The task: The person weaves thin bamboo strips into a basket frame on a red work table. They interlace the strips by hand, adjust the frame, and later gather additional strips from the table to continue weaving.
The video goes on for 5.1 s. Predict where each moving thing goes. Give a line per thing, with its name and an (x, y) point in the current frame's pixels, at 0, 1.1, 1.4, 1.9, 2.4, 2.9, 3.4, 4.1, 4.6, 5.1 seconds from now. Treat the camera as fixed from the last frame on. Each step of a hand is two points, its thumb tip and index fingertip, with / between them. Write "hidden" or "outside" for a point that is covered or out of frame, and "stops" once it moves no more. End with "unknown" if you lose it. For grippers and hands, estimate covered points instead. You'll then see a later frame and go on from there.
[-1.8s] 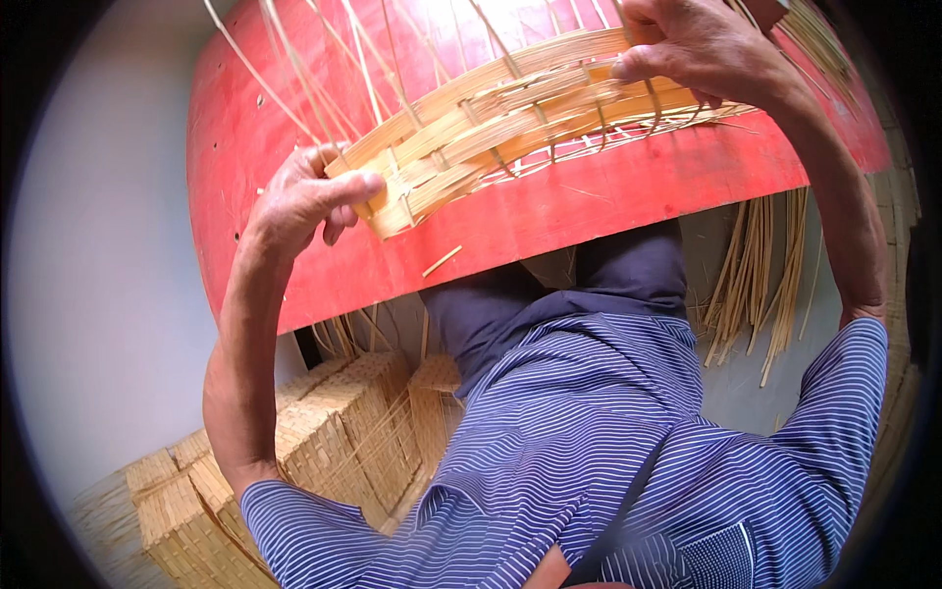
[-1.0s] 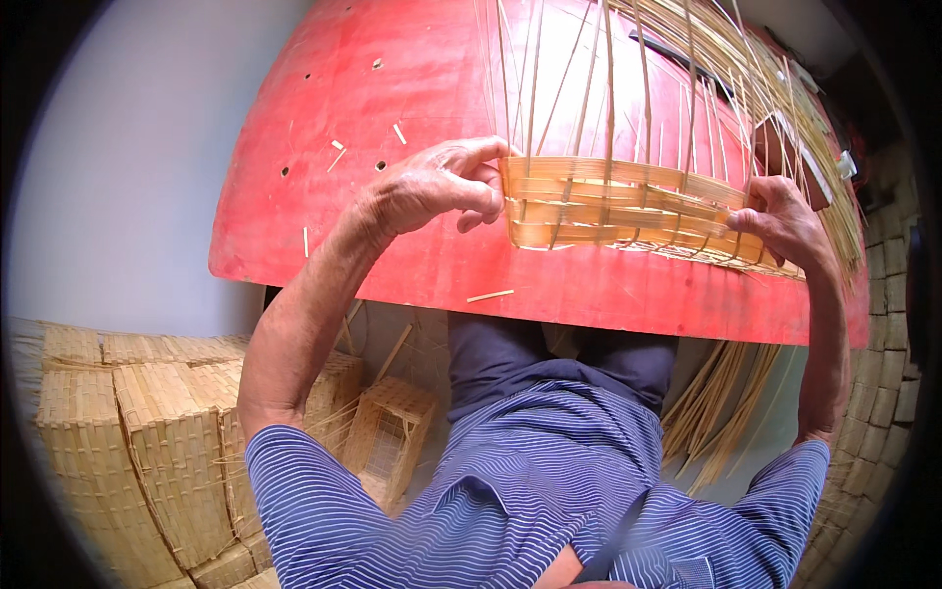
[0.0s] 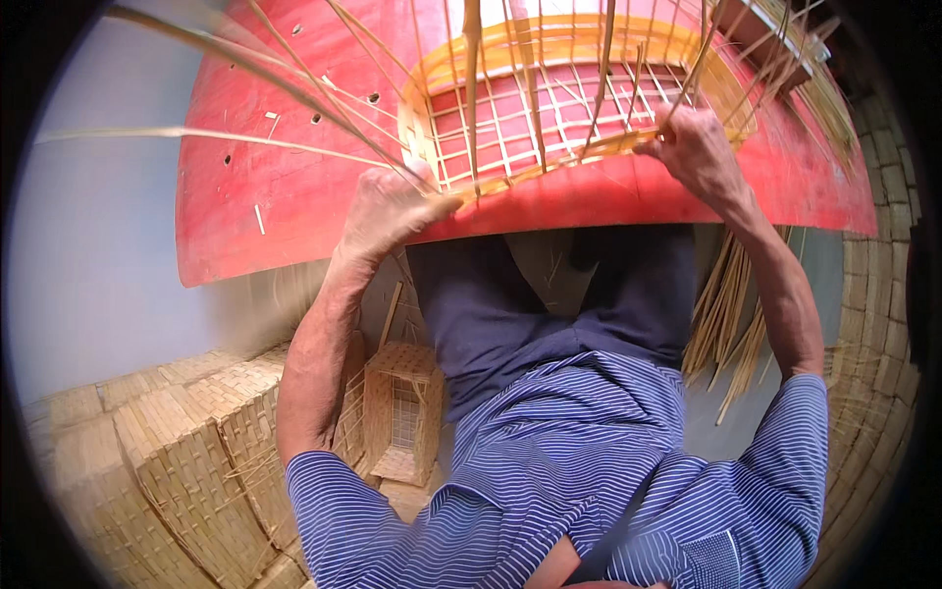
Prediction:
partly woven bamboo basket: (556, 106) (540, 121) (541, 121) (545, 129) (541, 136) (545, 131) (539, 127) (548, 131) (547, 115) (570, 127)
left hand: (454, 204)/(430, 197) (451, 180)/(446, 173) (451, 177)/(448, 168) (428, 188)/(431, 152) (454, 171)/(445, 156) (442, 159)/(435, 156) (432, 158)/(428, 128) (474, 137)/(456, 127) (568, 186)/(582, 158) (558, 126)/(565, 114)
right hand: (642, 144)/(666, 138) (633, 144)/(655, 139) (632, 135)/(655, 135) (633, 137)/(646, 134) (631, 135)/(661, 139) (630, 132)/(654, 133) (623, 132)/(649, 133) (636, 125)/(644, 129) (620, 127)/(641, 128) (624, 120)/(620, 108)

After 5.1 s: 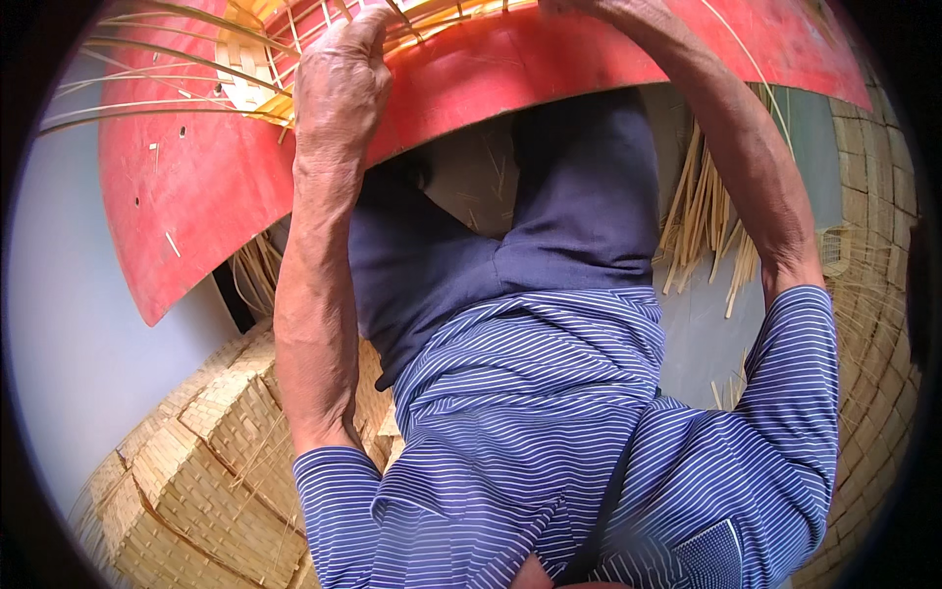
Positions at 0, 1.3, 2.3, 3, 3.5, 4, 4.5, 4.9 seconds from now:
partly woven bamboo basket: (412, 18) outside outside outside outside outside outside outside

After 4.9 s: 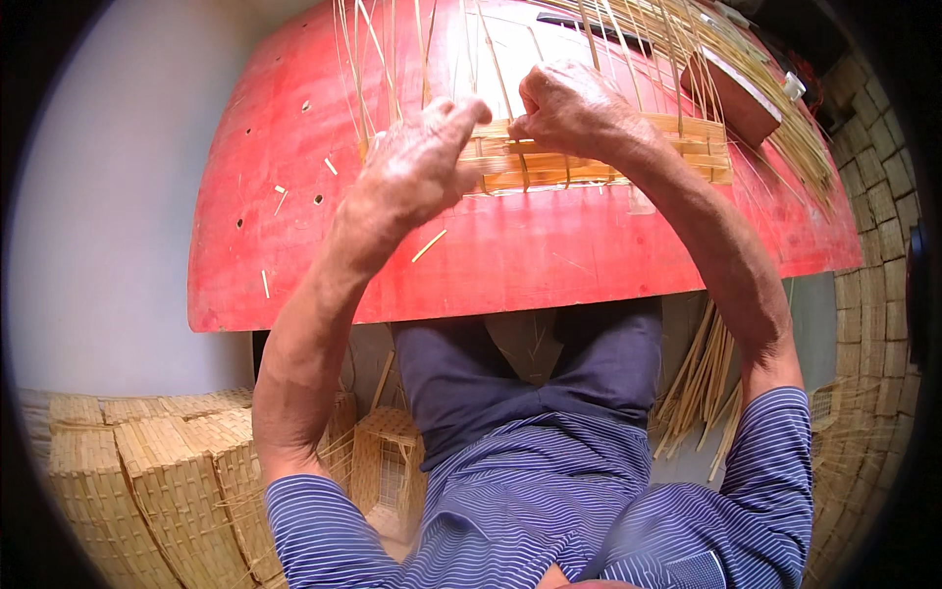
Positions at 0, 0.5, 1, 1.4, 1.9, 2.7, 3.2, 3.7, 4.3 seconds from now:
partly woven bamboo basket: (548, 155) (538, 149) (540, 165) (539, 153) (548, 153) (545, 190) (539, 197) (536, 207) (528, 163)
left hand: (473, 163)/(481, 111) (470, 184)/(482, 128) (468, 196)/(480, 130) (472, 179)/(475, 102) (476, 185)/(474, 116) (385, 222)/(382, 187) (450, 240)/(439, 236) (445, 248)/(433, 242) (426, 256)/(430, 242)
right hand: (520, 122)/(545, 114) (511, 150)/(510, 141) (510, 163)/(519, 155) (542, 108)/(538, 98) (501, 100)/(527, 102) (556, 184)/(561, 148) (550, 225)/(562, 216) (552, 219)/(558, 209) (613, 224)/(622, 200)

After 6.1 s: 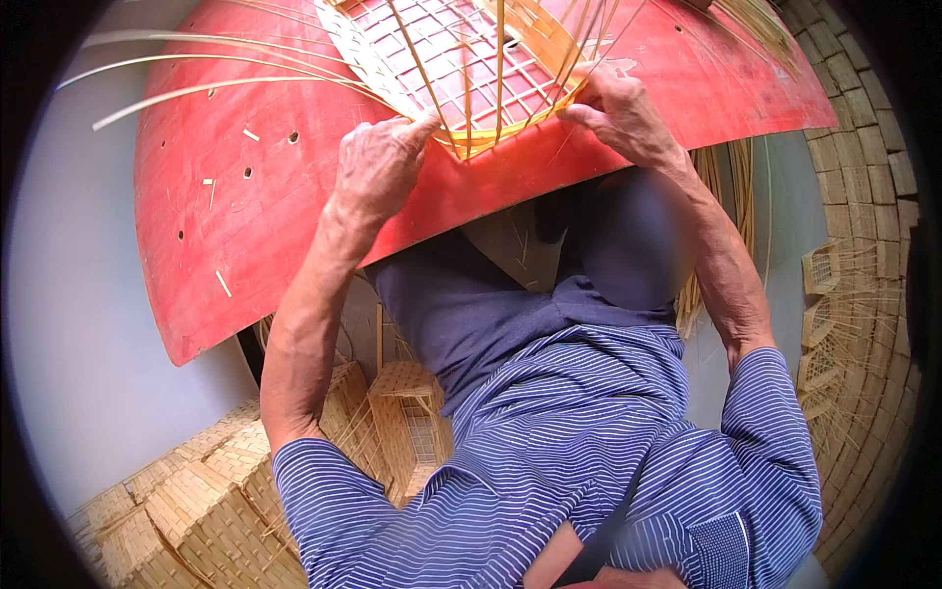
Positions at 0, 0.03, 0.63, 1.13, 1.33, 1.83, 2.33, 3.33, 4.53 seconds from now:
partly woven bamboo basket: (456, 62) (458, 58) (472, 55) (472, 42) (467, 28) (469, 8) (472, 20) (486, 30) (483, 25)
left hand: (427, 144)/(429, 119) (426, 140)/(432, 113) (470, 134)/(477, 128) (495, 129)/(495, 134) (502, 132)/(497, 134) (507, 138)/(514, 136) (490, 136)/(526, 99) (487, 127)/(495, 116) (471, 124)/(482, 90)
right hand: (565, 108)/(574, 83) (572, 103)/(580, 75) (508, 156)/(538, 132) (521, 132)/(550, 112) (520, 131)/(540, 101) (525, 130)/(540, 98) (535, 102)/(535, 92) (530, 126)/(509, 101) (527, 114)/(526, 98)

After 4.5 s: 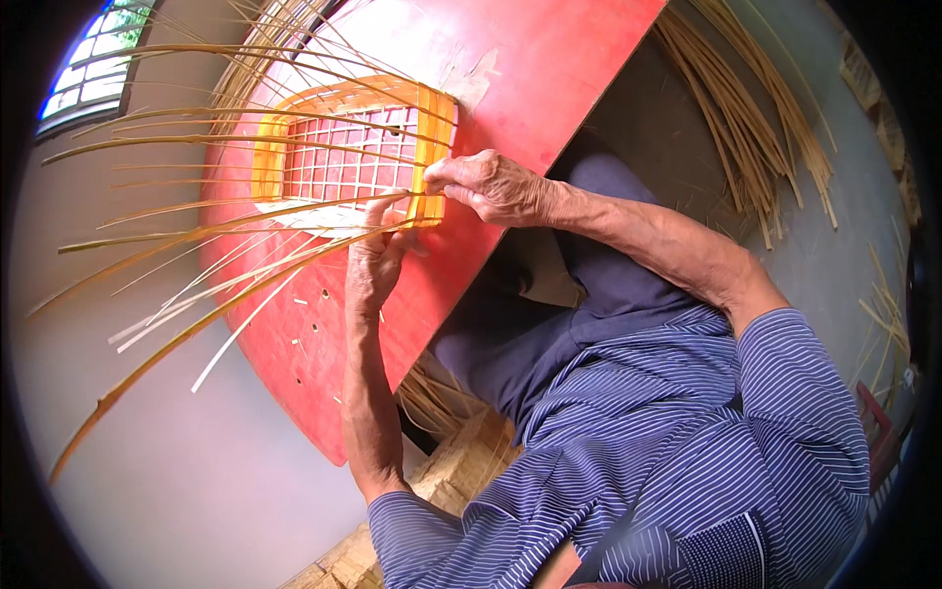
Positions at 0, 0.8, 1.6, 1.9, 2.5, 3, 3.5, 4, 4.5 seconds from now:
partly woven bamboo basket: (353, 158) (351, 154) (344, 162) (326, 172) (318, 195) (330, 209) (327, 191) (335, 171) (361, 175)
left hand: (414, 227)/(404, 193) (418, 224)/(415, 199) (421, 215)/(421, 206) (425, 210)/(423, 202) (429, 206)/(424, 197) (433, 270)/(412, 257) (362, 238)/(341, 216) (360, 210)/(356, 208) (422, 302)/(406, 295)
right hand: (440, 193)/(431, 181) (451, 171)/(409, 161) (437, 103)/(428, 101) (449, 112)/(433, 106) (443, 115)/(427, 115) (472, 100)/(455, 87) (432, 196)/(414, 170) (424, 166)/(427, 159) (426, 88)/(412, 68)

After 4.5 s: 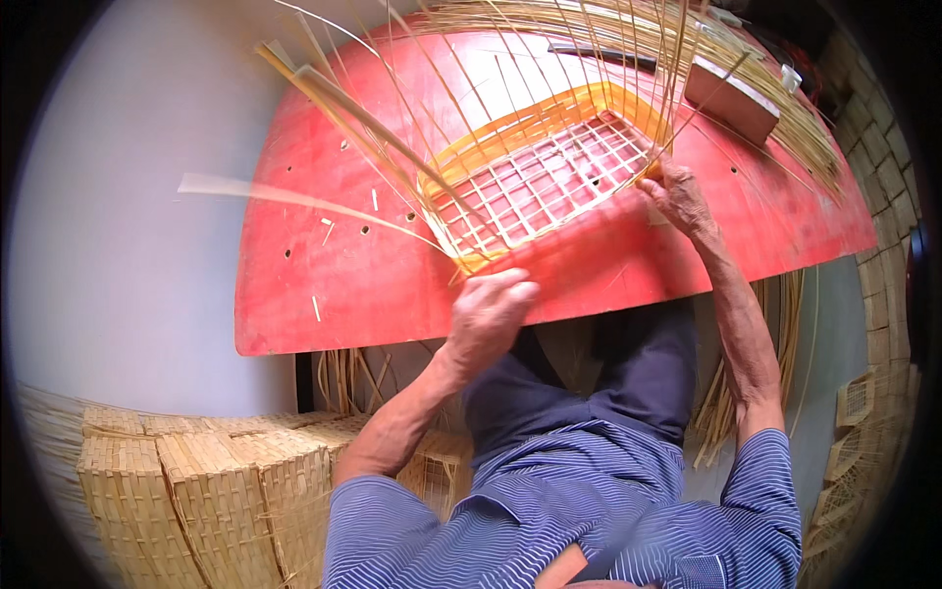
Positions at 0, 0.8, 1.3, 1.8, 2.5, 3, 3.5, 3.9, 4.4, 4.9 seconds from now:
partly woven bamboo basket: (545, 177) (551, 178) (557, 172) (567, 176) (553, 192) (539, 221) (546, 206) (564, 173) stops
left hand: (526, 301)/(530, 286) (502, 274)/(487, 270) (508, 293)/(503, 279) (477, 236)/(484, 220) (520, 221)/(525, 225) (606, 185)/(595, 197) (641, 179)/(636, 165) (556, 208)/(584, 147) (566, 205)/(592, 142) (587, 204)/(598, 142)
right hand: (640, 181)/(645, 162) (580, 234)/(584, 231) (639, 196)/(634, 172) (587, 274)/(594, 249) (616, 238)/(632, 238) (591, 277)/(622, 204) (611, 255)/(638, 201) (650, 239)/(677, 190) (685, 210)/(695, 187) (633, 149)/(649, 154)

